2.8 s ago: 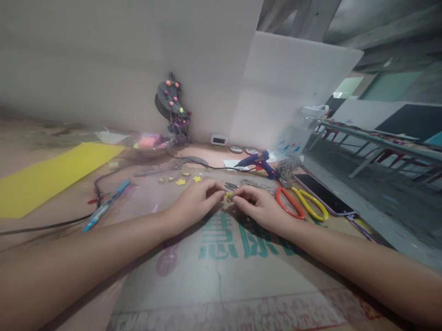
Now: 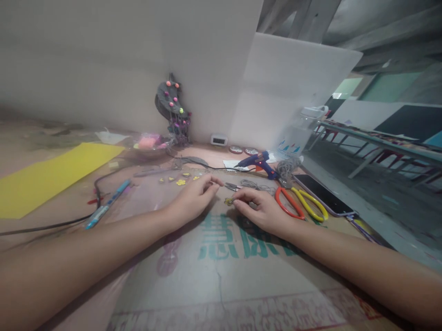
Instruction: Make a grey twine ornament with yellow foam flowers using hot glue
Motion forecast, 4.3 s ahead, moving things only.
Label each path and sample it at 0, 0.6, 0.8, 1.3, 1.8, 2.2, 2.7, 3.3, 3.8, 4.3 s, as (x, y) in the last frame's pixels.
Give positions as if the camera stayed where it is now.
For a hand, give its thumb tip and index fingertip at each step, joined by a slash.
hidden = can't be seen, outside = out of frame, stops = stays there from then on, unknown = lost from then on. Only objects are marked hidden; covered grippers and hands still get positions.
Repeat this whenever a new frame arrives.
small yellow foam flower on grey twine: (229, 200) (229, 200) (230, 196) (227, 190) stops
pink thread snips: (234, 188) (234, 188) (234, 188) (234, 188) (240, 186) (243, 186) (249, 169) (246, 170) (257, 169) (262, 161)
left hand: (217, 186)/(222, 186) (227, 204)/(233, 202) (229, 203)/(230, 201) (225, 194)/(222, 199) stops
right hand: (235, 202)/(232, 205) (235, 200)/(232, 203) (235, 198)/(234, 202) (243, 187)/(238, 186) (250, 192)/(246, 184) (256, 186)/(250, 185) (255, 171)/(253, 174) (253, 175)/(246, 172) (253, 177)/(249, 180) (265, 159)/(252, 166)

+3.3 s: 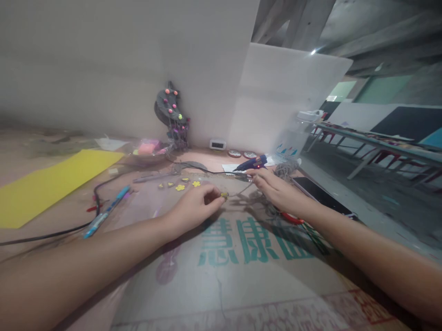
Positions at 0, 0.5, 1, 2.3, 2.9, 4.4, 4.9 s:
pink thread snips: (244, 176) (253, 174) (258, 166) (239, 195) stops
right hand: (252, 180)/(244, 177) (251, 181)/(247, 184) (263, 163)/(251, 170) (244, 198)/(237, 192) (243, 199)/(236, 194) (245, 199)/(238, 195) (245, 197)/(238, 190)

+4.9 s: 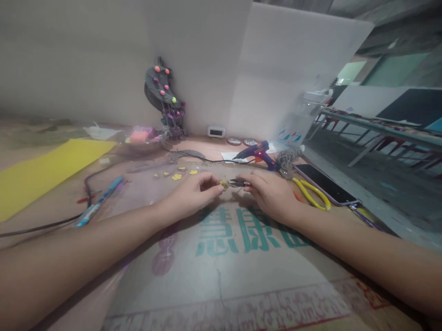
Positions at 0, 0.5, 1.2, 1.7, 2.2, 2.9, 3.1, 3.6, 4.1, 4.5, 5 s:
pink thread snips: (240, 183) (239, 186) (243, 182) (240, 186) (238, 187) (239, 186) (239, 186) (238, 188) (240, 183) (239, 186) (226, 214)
right hand: (246, 186)/(238, 179) (245, 187)/(238, 182) (246, 185)/(239, 177) (245, 187)/(238, 181) (243, 191)/(237, 183) (246, 188)/(236, 181) (246, 188)/(236, 182) (244, 191)/(236, 184) (246, 187)/(237, 179) (245, 188)/(235, 183) (236, 208)/(231, 198)

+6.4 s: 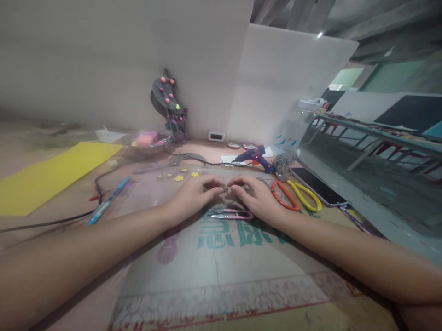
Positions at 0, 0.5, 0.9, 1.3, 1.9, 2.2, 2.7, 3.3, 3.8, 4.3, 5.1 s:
pink thread snips: (231, 214) (231, 214) (231, 214) (231, 214) (231, 214) (231, 214) (231, 214) (231, 214) (231, 214) (231, 214) (222, 214)
left hand: (223, 189)/(225, 189) (226, 190)/(226, 191) (217, 178)/(218, 179) (219, 184)/(219, 190) (219, 183)/(218, 191) (221, 189)/(220, 194) (221, 186)/(221, 193) (216, 187)/(222, 186) (216, 192)/(227, 189) (225, 189)/(223, 197) (223, 186)/(222, 191)
right hand: (231, 188)/(228, 189) (231, 189)/(229, 193) (231, 187)/(230, 192) (231, 188)/(230, 192) (231, 189)/(229, 193) (231, 189)/(229, 192) (231, 189)/(229, 193) (230, 190)/(229, 193) (230, 190)/(229, 193) (233, 186)/(231, 195) (230, 225)/(230, 213)

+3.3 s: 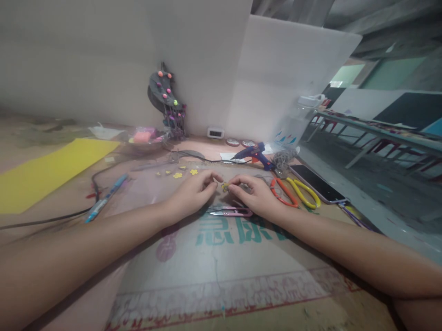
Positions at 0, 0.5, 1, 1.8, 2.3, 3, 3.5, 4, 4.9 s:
small yellow foam flower on grey twine: (225, 187) (224, 188) (226, 187) (223, 182) (223, 181) (223, 179) (224, 181) (225, 184) (220, 177)
pink thread snips: (231, 211) (231, 211) (231, 211) (221, 212) (226, 206) (239, 179) (237, 181) (234, 184) (237, 190)
left hand: (215, 185)/(221, 183) (215, 189)/(226, 186) (225, 186)/(223, 194) (222, 183)/(221, 188) (220, 180)/(220, 188) (217, 178)/(218, 185) (220, 181)/(218, 189) (221, 183)/(219, 192) (218, 176)/(217, 185)
right hand: (229, 187)/(228, 190) (229, 187)/(228, 191) (232, 183)/(230, 192) (229, 222)/(229, 210) (237, 205)/(223, 205) (244, 182)/(234, 169) (241, 184)/(232, 172) (241, 187)/(230, 176) (240, 196)/(226, 181)

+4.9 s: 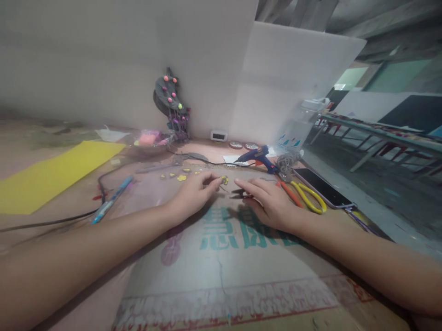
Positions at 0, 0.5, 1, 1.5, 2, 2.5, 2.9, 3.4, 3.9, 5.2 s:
small yellow foam flower on grey twine: (224, 180) (217, 169) (226, 180) (227, 184) (225, 183) (228, 184) (227, 186) (227, 187) (228, 185) (225, 184)
pink thread snips: (242, 194) (233, 216) (232, 215) (232, 215) (232, 215) (232, 215) (232, 215) (232, 215) (232, 215) (243, 185)
left hand: (222, 179)/(221, 188) (214, 169)/(214, 178) (223, 179)/(221, 189) (222, 182)/(222, 190) (222, 184)/(224, 190) (221, 182)/(224, 180) (226, 186)/(222, 191) (225, 188)/(221, 191) (224, 185)/(224, 188) (221, 185)/(219, 191)
right hand: (245, 199)/(230, 184) (239, 197)/(240, 200) (246, 183)/(244, 187) (241, 179)/(241, 183) (228, 181)/(229, 188) (231, 179)/(233, 189) (228, 184)/(228, 192) (230, 182)/(230, 192) (230, 182)/(230, 186) (234, 190)/(233, 183)

